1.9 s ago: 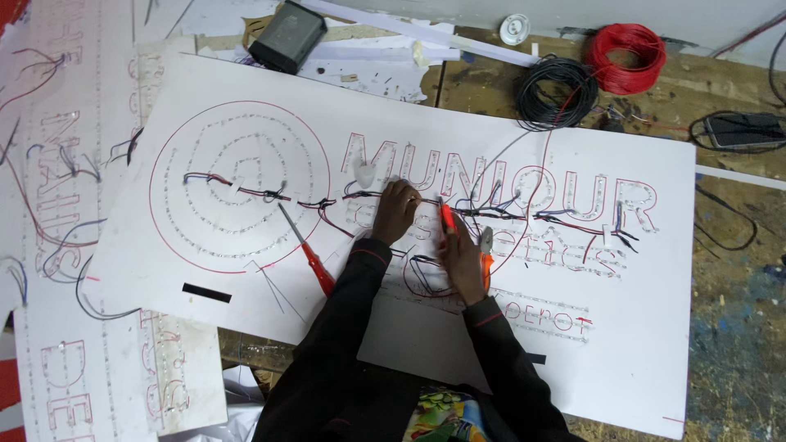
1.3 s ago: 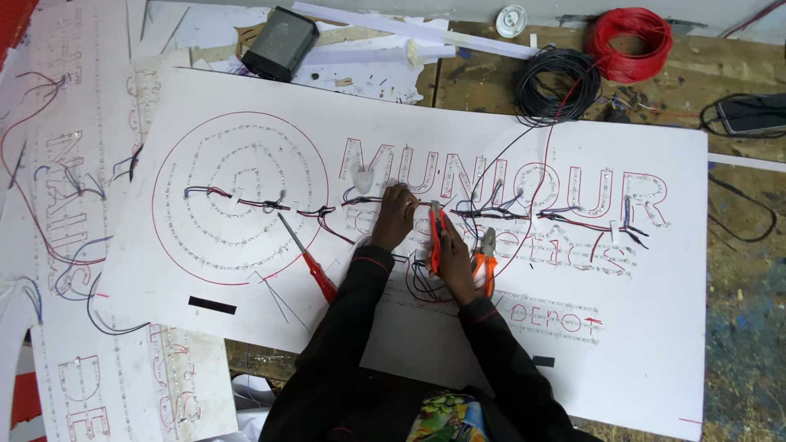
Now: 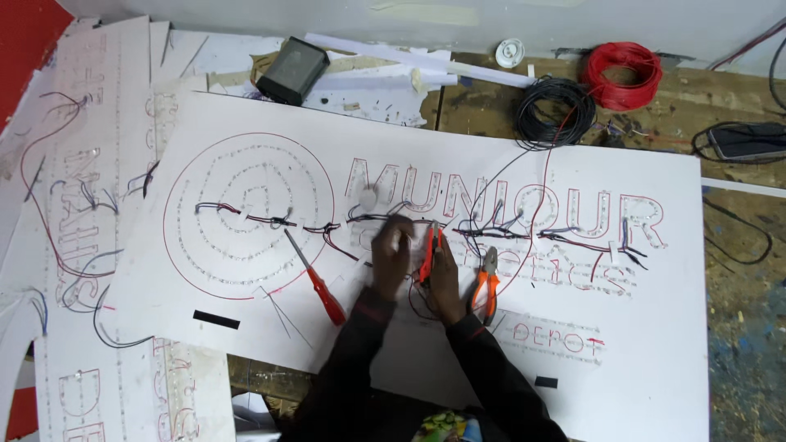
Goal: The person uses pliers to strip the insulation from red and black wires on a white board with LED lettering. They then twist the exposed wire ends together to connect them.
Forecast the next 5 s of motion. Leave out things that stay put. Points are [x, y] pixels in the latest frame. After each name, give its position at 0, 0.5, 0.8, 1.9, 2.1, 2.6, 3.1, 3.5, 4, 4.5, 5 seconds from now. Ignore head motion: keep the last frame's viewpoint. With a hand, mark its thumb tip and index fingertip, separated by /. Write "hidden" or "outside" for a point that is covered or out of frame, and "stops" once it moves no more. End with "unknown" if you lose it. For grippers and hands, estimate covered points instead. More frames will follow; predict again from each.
orange utility knife: [429, 254] [442, 237] [439, 246] [441, 245] [475, 234] [440, 257] [431, 246] [443, 248] [447, 249] [451, 242] [450, 239]
right hand: [426, 242]/[428, 226] [434, 242]/[443, 217] [439, 261]/[440, 239] [439, 259]/[444, 240] [472, 245]/[474, 235] [445, 251]/[438, 263] [443, 246]/[428, 252] [445, 264]/[448, 243] [449, 264]/[448, 246] [454, 262]/[452, 244] [453, 257]/[450, 242]

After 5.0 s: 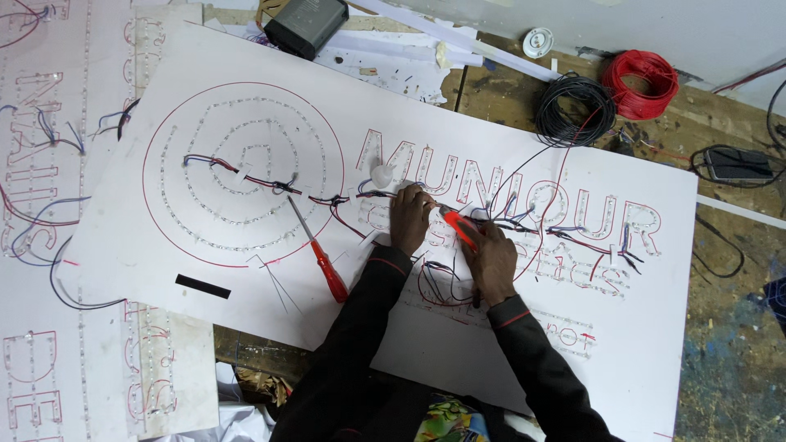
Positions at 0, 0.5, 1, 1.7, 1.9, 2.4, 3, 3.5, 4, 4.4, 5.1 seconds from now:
orange utility knife: [459, 227] [484, 224] [451, 242] [475, 237] [473, 246] [463, 239] [453, 237] [523, 234] [515, 239] [522, 242] [527, 247]
left hand: [440, 203]/[435, 203] [441, 203]/[436, 202] [441, 203]/[438, 204] [433, 199]/[436, 199] [449, 206]/[445, 203] [442, 207]/[441, 207] [441, 204]/[439, 205] [445, 206]/[441, 205] [445, 194]/[443, 197] [454, 210]/[448, 212] [456, 209]/[445, 211]
right hand: [462, 245]/[459, 230] [488, 236]/[484, 218] [461, 243]/[458, 224] [490, 230]/[474, 226] [487, 244]/[473, 241] [455, 253]/[458, 233] [452, 256]/[451, 238] [513, 247]/[532, 233] [509, 252]/[524, 241] [518, 249]/[528, 243] [524, 255]/[534, 247]

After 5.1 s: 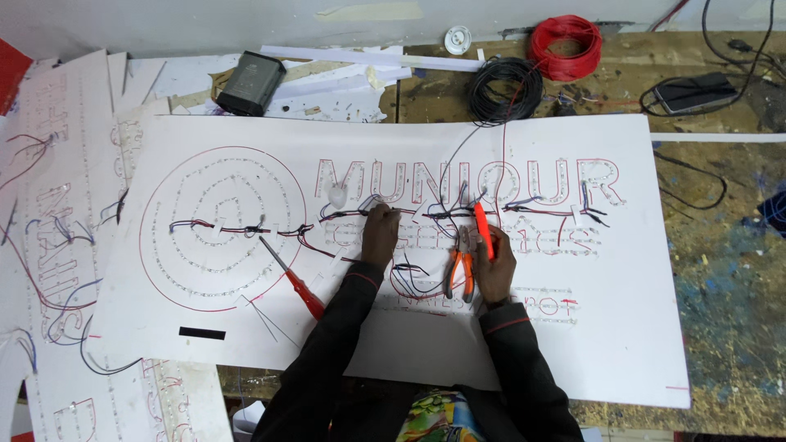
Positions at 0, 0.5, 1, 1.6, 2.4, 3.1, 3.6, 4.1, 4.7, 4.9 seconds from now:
orange utility knife: [483, 228] [483, 230] [418, 247] [407, 251] [406, 252] [401, 250] [393, 259] [404, 246] stops
left hand: [407, 210]/[399, 214] [410, 216]/[403, 212] [403, 211]/[398, 213] [399, 212]/[396, 214] [377, 208]/[382, 208] [379, 241]/[400, 232] [385, 239]/[402, 241] [408, 244]/[414, 236] [406, 240]/[413, 240] [404, 237]/[411, 239]
right hand: [481, 237]/[491, 227] [482, 238]/[491, 227] [413, 237]/[416, 239] [409, 246]/[412, 250] [409, 245]/[414, 253] [403, 240]/[400, 253] [395, 240]/[386, 251] [407, 242]/[408, 255] [406, 237]/[406, 250] [406, 239]/[403, 250]

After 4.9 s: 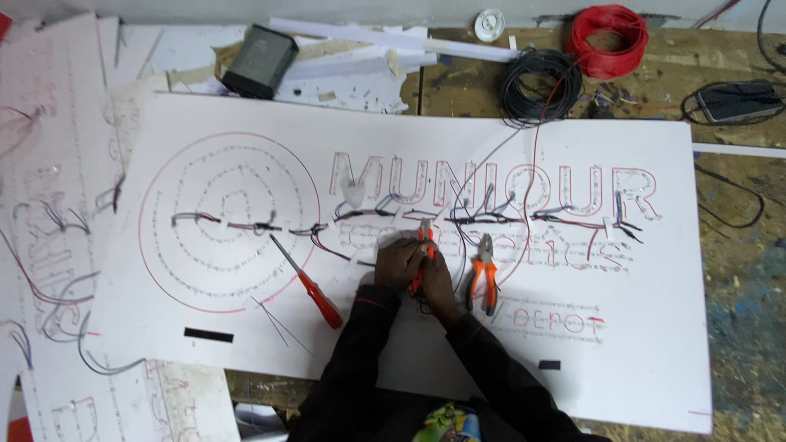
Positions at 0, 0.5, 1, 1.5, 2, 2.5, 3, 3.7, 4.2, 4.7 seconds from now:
left hand: [428, 245]/[434, 246] [420, 242]/[430, 234] [429, 245]/[436, 233] [432, 249]/[436, 235] [431, 249]/[437, 234] [429, 248]/[439, 231] [430, 248]/[440, 226] stops
right hand: [426, 243]/[421, 253] [419, 251]/[409, 258] [427, 267]/[429, 245] [435, 267]/[435, 252] [427, 263]/[429, 246] stops

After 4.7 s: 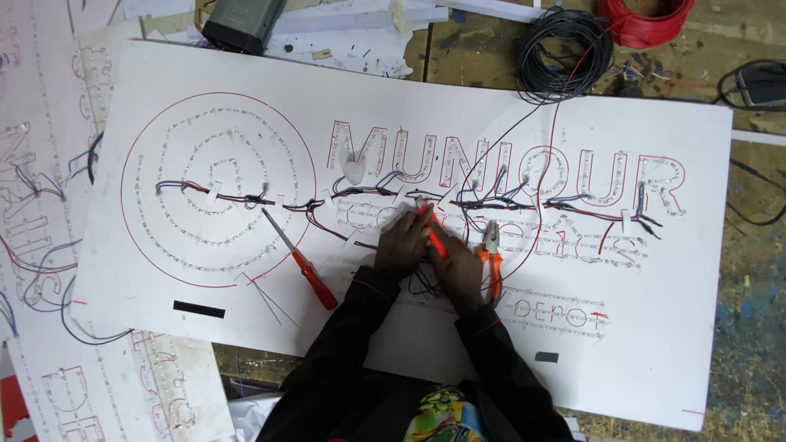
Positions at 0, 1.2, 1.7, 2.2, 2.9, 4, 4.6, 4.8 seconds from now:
orange utility knife: [434, 231] [434, 234] [432, 235] [469, 235] [464, 229] [440, 233] [445, 244] [428, 240]
left hand: [434, 231]/[439, 205] [434, 235]/[439, 217] [432, 234]/[441, 211] [418, 193]/[416, 190] [423, 195]/[419, 196] stops
right hand: [427, 248]/[431, 227] [426, 251]/[432, 238] [425, 250]/[426, 230] [474, 239]/[465, 239] [450, 222]/[455, 218] [429, 218]/[442, 227] [444, 225]/[429, 235] [436, 222]/[420, 229]

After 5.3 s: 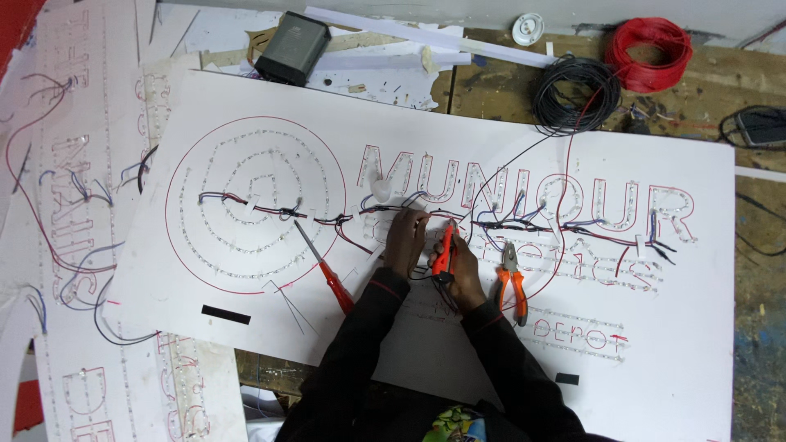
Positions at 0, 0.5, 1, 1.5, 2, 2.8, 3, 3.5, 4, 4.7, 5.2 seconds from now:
orange utility knife: [443, 250] [439, 254] [432, 254] [444, 251] [439, 253] [450, 265] [457, 259] [458, 262] [456, 263] [455, 253] [451, 247]
left hand: [430, 218]/[432, 219] [426, 242]/[440, 239] [411, 243]/[434, 241] [424, 253]/[441, 241] [429, 250]/[444, 243] [431, 234]/[435, 246] [452, 214]/[449, 213] [456, 215]/[453, 216] [449, 216]/[451, 210] [455, 212]/[452, 215] [449, 210]/[449, 213]

